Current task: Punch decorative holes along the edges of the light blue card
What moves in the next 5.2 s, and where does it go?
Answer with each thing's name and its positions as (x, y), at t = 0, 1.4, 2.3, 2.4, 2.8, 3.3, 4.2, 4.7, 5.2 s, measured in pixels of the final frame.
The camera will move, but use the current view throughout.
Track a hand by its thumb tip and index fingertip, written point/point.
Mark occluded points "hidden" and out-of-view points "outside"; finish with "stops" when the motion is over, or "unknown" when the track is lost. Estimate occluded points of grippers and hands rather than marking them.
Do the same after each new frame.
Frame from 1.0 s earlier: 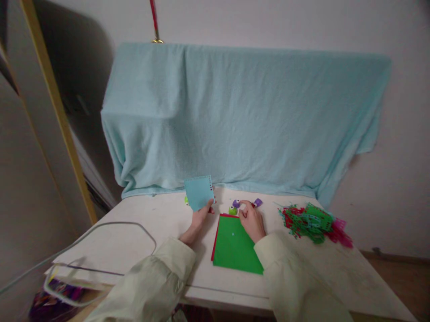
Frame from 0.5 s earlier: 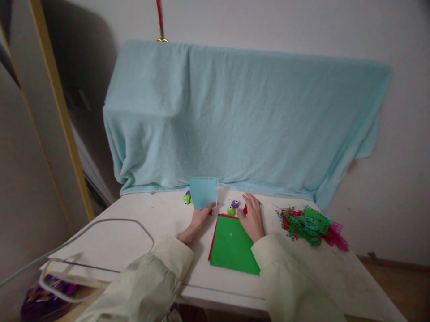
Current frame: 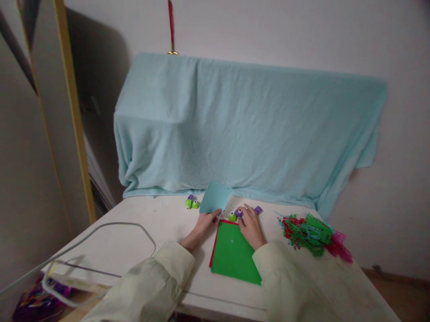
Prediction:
right hand: (242, 218)/(238, 209) (240, 212)/(242, 208) (238, 214)/(242, 211) (238, 214)/(243, 212) (238, 215)/(240, 207) (241, 211)/(240, 213) (240, 212)/(237, 217) stops

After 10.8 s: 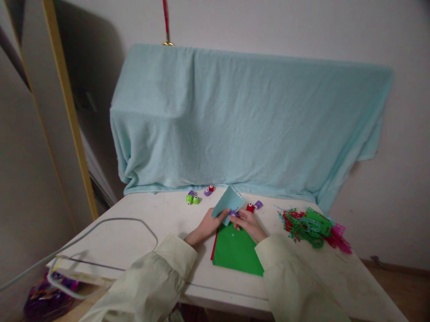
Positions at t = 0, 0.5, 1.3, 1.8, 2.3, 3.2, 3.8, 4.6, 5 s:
light blue card: (228, 203) (228, 203) (228, 203) (227, 202) (227, 198) (220, 197) stops
purple craft punch: (234, 214) (235, 214) (234, 214) (235, 213) (235, 211) (241, 211) (243, 212) stops
left hand: (228, 210)/(228, 215) (228, 210)/(228, 217) (228, 210)/(228, 216) (229, 212)/(225, 222) (227, 208)/(229, 214) (224, 205)/(225, 201) stops
right hand: (231, 218)/(230, 216) (231, 219)/(231, 217) (231, 219)/(232, 218) (233, 216)/(234, 218) (233, 215)/(233, 214) (241, 205)/(240, 211) stops

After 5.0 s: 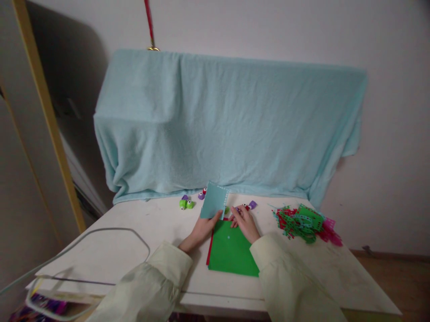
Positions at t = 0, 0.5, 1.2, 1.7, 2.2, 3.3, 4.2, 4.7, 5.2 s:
purple craft punch: (239, 211) (236, 210) (234, 212) (234, 212) (233, 213) (232, 214) (229, 215) stops
left hand: (220, 211)/(219, 206) (220, 211)/(219, 205) (221, 212)/(221, 207) (219, 210)/(221, 210) (220, 209)/(221, 208) (221, 211)/(223, 213) stops
right hand: (234, 210)/(233, 213) (232, 212)/(233, 213) (230, 214)/(232, 213) (230, 213)/(231, 214) (233, 208)/(230, 213) (232, 209)/(230, 214) (228, 215)/(229, 221) (227, 215)/(227, 221) (226, 217)/(226, 220)

